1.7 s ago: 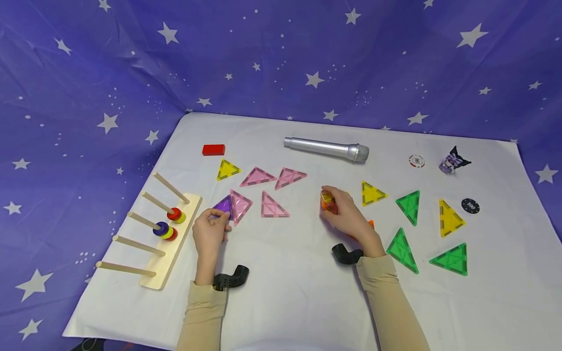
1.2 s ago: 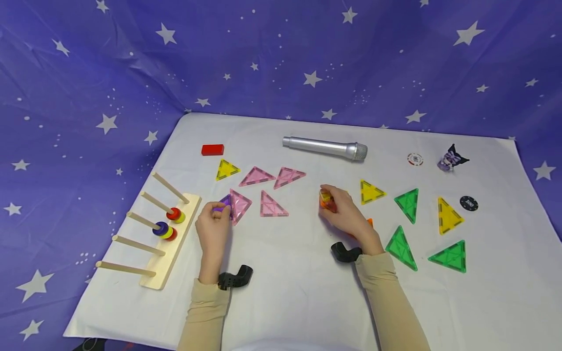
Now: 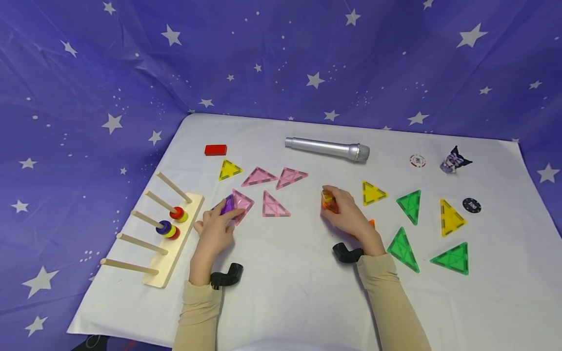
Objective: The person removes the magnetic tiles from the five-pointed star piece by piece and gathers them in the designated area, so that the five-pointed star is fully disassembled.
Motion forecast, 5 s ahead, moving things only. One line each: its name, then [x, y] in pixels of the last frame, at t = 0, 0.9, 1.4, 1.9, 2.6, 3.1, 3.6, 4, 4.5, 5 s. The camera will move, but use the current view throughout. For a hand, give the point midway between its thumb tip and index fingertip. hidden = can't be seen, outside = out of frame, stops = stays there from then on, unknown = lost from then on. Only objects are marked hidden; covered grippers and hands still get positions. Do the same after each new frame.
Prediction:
orange triangular magnetic tile: [327, 204] [324, 204] [325, 205] [330, 207] [323, 208] [284, 229] [269, 241] [264, 234] stops
yellow triangular magnetic tile: [328, 196] [327, 196] [328, 196] [330, 198] [330, 198] [338, 197] [339, 197] [338, 197] [331, 203] [328, 204]
left hand: [237, 217] [235, 219] [259, 214] [324, 205] [317, 207] [279, 214] [261, 229] [283, 219] [325, 206] [329, 206]

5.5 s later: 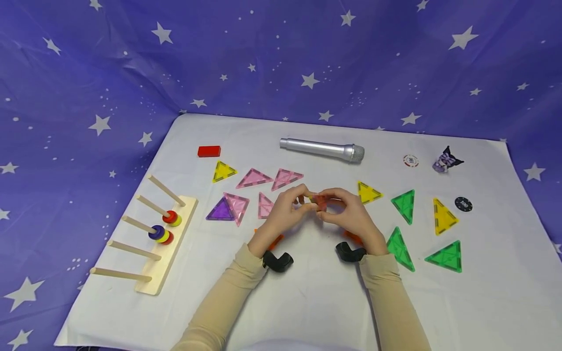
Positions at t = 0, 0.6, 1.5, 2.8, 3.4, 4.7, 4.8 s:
yellow triangular magnetic tile: [313, 199] [314, 201] [316, 206] [309, 208] [309, 228] stops
left hand: [315, 205] [311, 205] [303, 208] [290, 207] [300, 213] [304, 226] [303, 225]

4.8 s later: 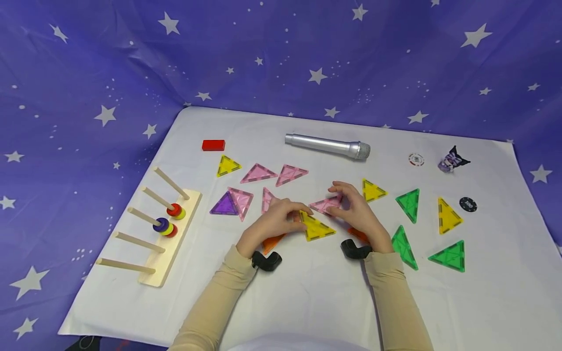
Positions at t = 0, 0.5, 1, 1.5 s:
left hand: [308, 221] [242, 198] [233, 202] [230, 203]
right hand: [328, 201] [306, 198] [244, 209] [240, 207]

